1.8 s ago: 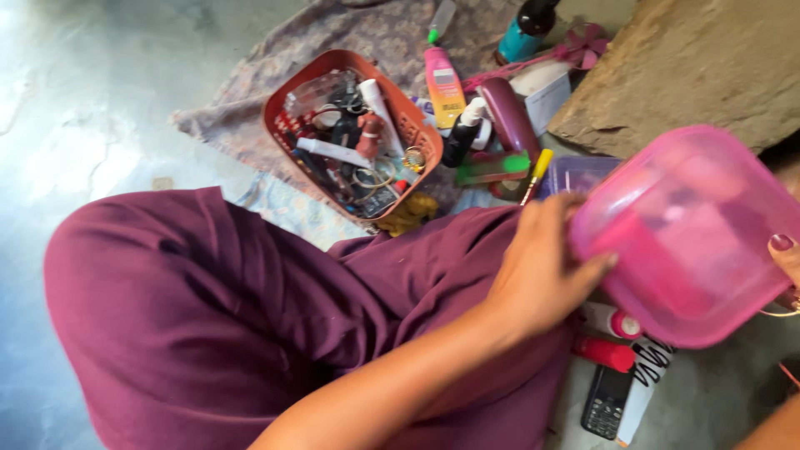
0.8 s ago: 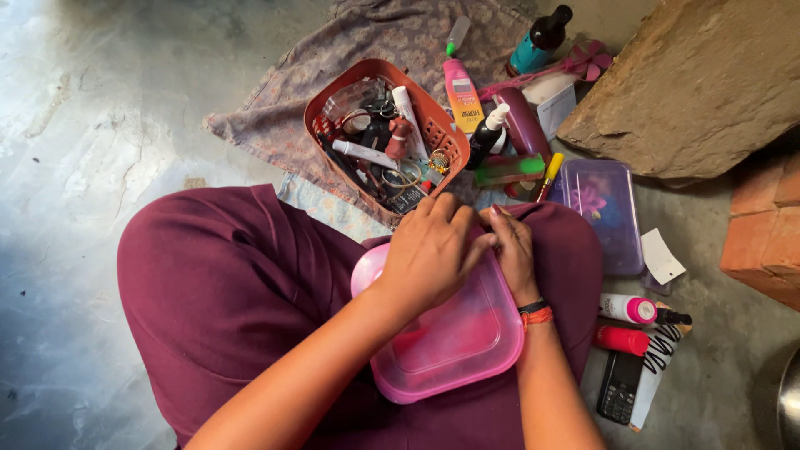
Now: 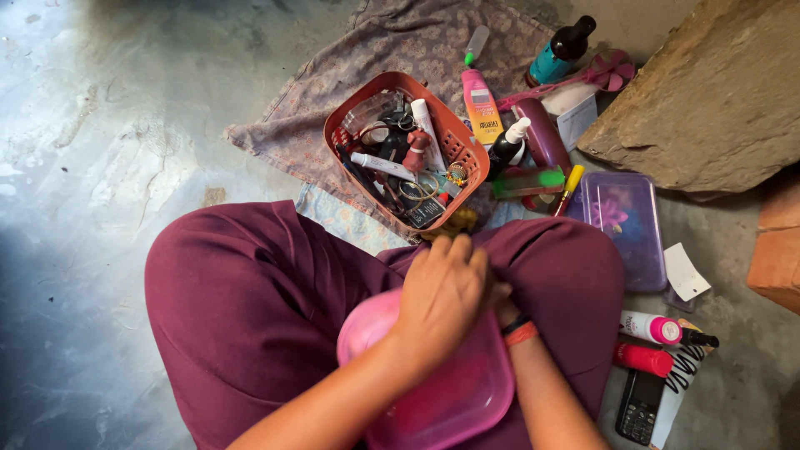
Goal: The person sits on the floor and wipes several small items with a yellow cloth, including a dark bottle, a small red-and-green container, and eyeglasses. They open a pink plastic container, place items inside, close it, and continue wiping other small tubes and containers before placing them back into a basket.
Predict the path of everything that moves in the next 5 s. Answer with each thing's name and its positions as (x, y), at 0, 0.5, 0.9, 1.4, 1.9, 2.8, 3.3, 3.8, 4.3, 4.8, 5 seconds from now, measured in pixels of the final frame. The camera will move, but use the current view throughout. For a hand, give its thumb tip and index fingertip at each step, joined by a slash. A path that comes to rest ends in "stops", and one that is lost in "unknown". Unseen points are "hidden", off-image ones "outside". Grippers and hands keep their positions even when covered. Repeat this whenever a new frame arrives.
pink plastic container: (431, 378) (406, 420) (416, 426) (416, 426) (416, 426) (424, 406) (419, 416) stops
translucent pink lid: (426, 375) (401, 416) outside outside (180, 442) (354, 419) (333, 407) (342, 408) (118, 429) outside outside
beaded hoop earring: hidden hidden (471, 272) (417, 364) (410, 375) (430, 365) stops
silver chain bracelet: hidden hidden hidden hidden hidden hidden hidden (406, 242) (444, 236) (427, 370) outside
left hand: (500, 297)/(473, 273) (504, 368)/(475, 342) (410, 383)/(392, 383) (239, 319)/(241, 354) (214, 268)/(213, 306) (343, 289)/(356, 310) (320, 276)/(334, 299) (322, 279)/(334, 302) (234, 270)/(244, 285) (235, 282)/(244, 301) (234, 286)/(245, 298)
right hand: (462, 270)/(456, 273) (470, 305)/(419, 304) (475, 274)/(470, 245) (417, 385)/(438, 378) (405, 399)/(397, 366) (454, 346)/(444, 327) (468, 257)/(460, 256) (402, 252)/(409, 232) (450, 235)/(441, 238) (442, 417)/(434, 410) outside

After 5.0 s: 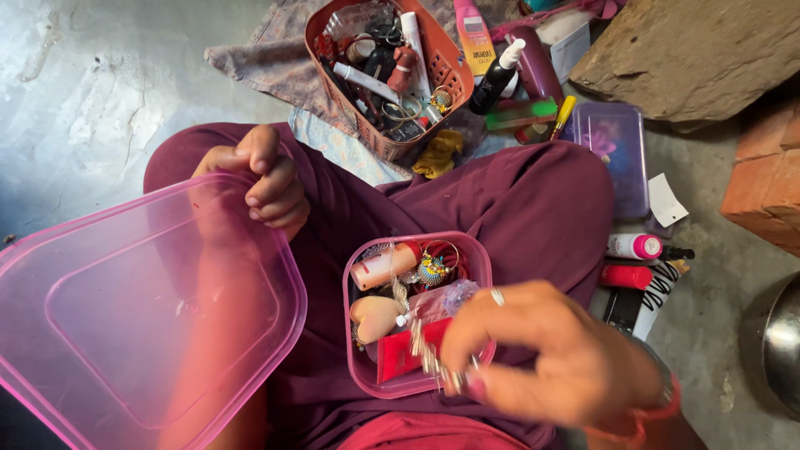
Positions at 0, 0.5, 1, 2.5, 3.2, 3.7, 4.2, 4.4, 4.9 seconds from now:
translucent pink lid: (150, 319) (149, 304) (146, 283) (143, 270) (145, 316) (148, 336) (151, 331) (214, 328) (433, 332)
beaded hoop earring: (441, 100) (441, 100) (441, 100) hidden (482, 148) (402, 301) (405, 289) (408, 273) (408, 273)
silver chain bracelet: (431, 356) (398, 317) (401, 323) (401, 323) (401, 323) (401, 323) (401, 323) (401, 323) hidden
left hand: (240, 156)/(253, 169) (244, 148)/(257, 160) (240, 141)/(251, 158) (248, 143)/(260, 158) (243, 152)/(258, 173) (252, 164)/(262, 186) (259, 163)/(269, 185) (296, 148)/(301, 168) (393, 263)/(378, 255)
right hand: (481, 384)/(467, 375) (421, 332)/(419, 313) (468, 159)/(486, 150) (439, 78)/(442, 79) (483, 105)/(477, 103) (403, 299)/(401, 289) (418, 280)/(406, 269) (446, 274)/(444, 248) (498, 305)/(502, 256)

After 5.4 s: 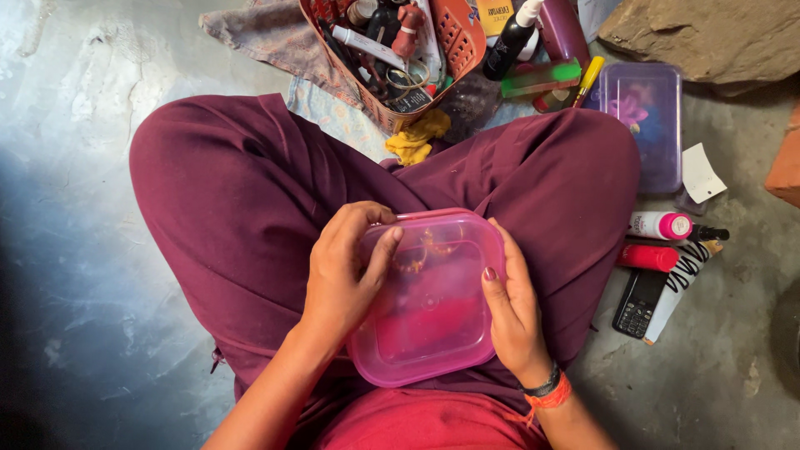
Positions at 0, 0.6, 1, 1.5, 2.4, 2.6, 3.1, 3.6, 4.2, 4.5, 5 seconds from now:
pink plastic container: (425, 295) (429, 294) (423, 308) (431, 308) (431, 299) (445, 274) (456, 197) (457, 196) (462, 214) (458, 211) (453, 210)
translucent pink lid: (425, 300) (432, 283) (428, 296) (432, 315) (430, 292) (444, 269) (456, 193) (456, 192) (459, 213) (452, 212) (442, 213)
beaded hoop earring: (440, 240) (440, 240) (445, 267) (448, 261) (453, 253) (471, 230) (481, 154) (485, 155) hidden hidden hidden
beaded hoop earring: (410, 260) (410, 260) hidden hidden (415, 253) (435, 229) (449, 147) (452, 146) hidden hidden hidden
left hand: (394, 230)/(383, 221) (406, 212)/(398, 202) (401, 251)/(399, 230) (394, 308)/(374, 258) (363, 219)/(383, 215) (382, 217)/(390, 187) (395, 203)/(396, 160) (415, 243)/(392, 161) (385, 223)/(385, 179) (375, 210)/(393, 184) (384, 217)/(381, 176)
right hand: (488, 271)/(491, 225) (487, 255)/(491, 213) (487, 251)/(461, 226) (507, 309)/(482, 267) (477, 334)/(471, 270) (495, 303)/(489, 261) (508, 224)/(487, 204) (500, 242)/(500, 205) (558, 185)/(503, 171) (553, 188)/(508, 173) (542, 198)/(505, 183)

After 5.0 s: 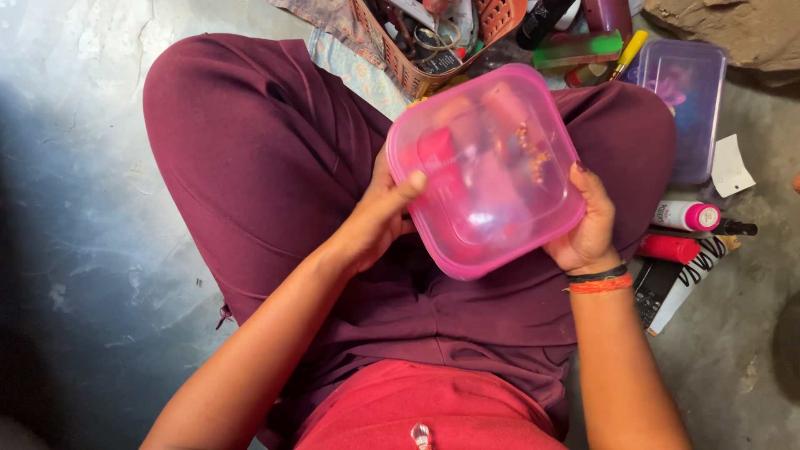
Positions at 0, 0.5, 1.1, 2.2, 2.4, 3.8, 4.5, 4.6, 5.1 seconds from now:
pink plastic container: (485, 174) (490, 192) (501, 178) (734, 84) (730, 76) (752, 80) stops
translucent pink lid: (485, 171) (490, 191) (502, 177) (747, 78) (744, 70) (767, 75) stops
yellow cloth: (433, 99) (433, 99) (433, 99) (433, 99) (433, 99) (429, 96) (412, 43) (432, 44) (433, 59)
red-framed eyeglasses: hidden hidden hidden hidden hidden hidden (469, 114) (470, 111) (519, 99)
left hand: (417, 173)/(410, 132) (439, 205)/(424, 127) (442, 223)/(435, 141) (425, 167)/(445, 149) (433, 157)/(441, 135) (421, 107)/(417, 99) (415, 21)/outside (439, 29)/outside (442, 54)/(446, 44)
right hand: (579, 168)/(539, 151) (571, 156)/(538, 162) (595, 143)/(537, 146) (771, 123)/(737, 96) (767, 113)/(757, 98) (409, 23)/(419, 21) (496, 122)/(484, 111) (493, 118)/(484, 106) (511, 102)/(541, 50)

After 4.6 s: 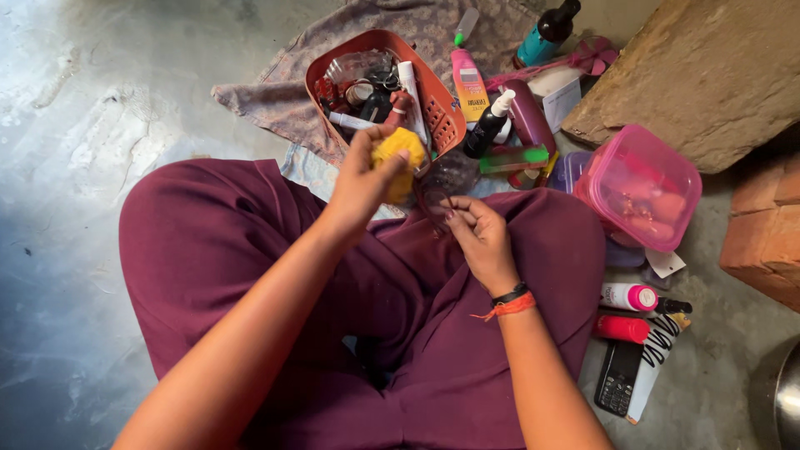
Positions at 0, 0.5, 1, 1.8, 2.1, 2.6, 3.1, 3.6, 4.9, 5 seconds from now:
yellow cloth: (399, 162) (400, 173) (417, 173) (415, 176) (386, 169) (418, 180) (469, 223) (458, 197) (391, 172) (395, 176)
red-framed eyeglasses: (431, 212) (470, 203) (441, 202) (441, 204) (429, 179) (465, 192) (422, 186) (443, 176) (416, 195) (419, 192)
left hand: (403, 155)/(394, 134) (406, 172)/(409, 164) (421, 190)/(420, 178) (412, 192)/(408, 176) (395, 164)/(398, 158) (425, 192)/(426, 163) (457, 234)/(466, 203) (409, 179)/(406, 159) (383, 158)/(397, 152) (392, 166)/(396, 151)
right hand: (451, 217)/(443, 208) (464, 206)/(483, 167) (448, 210)/(445, 197) (458, 209)/(492, 165) (463, 197)/(461, 185) (521, 182)/(517, 171) (479, 209)/(448, 196) (486, 194)/(473, 180) (442, 216)/(438, 191) (443, 211)/(439, 184)

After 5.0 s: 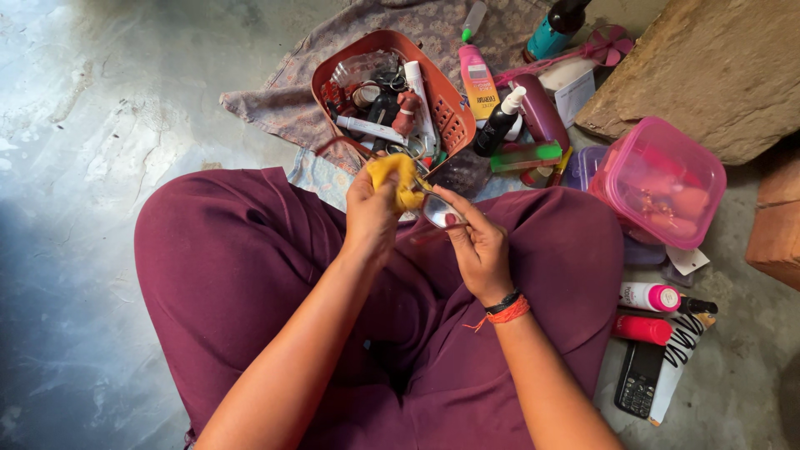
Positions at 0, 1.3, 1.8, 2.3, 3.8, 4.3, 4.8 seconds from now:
yellow cloth: (398, 180) (404, 193) (417, 195) (369, 169) (402, 182) (415, 193) (411, 192)
red-framed eyeglasses: (421, 196) (433, 202) (444, 197) (430, 190) (436, 196) (447, 205) (439, 200)
left hand: (393, 170)/(397, 154) (410, 188)/(402, 161) (421, 175)/(431, 181) (371, 164)/(342, 144) (409, 171)/(410, 174) (422, 174)/(426, 181) (420, 179)/(418, 175)
right hand: (446, 217)/(441, 188) (462, 213)/(461, 183) (477, 206)/(474, 179) (480, 200)/(474, 180) (469, 216)/(464, 192) (483, 216)/(475, 196) (471, 214)/(465, 193)

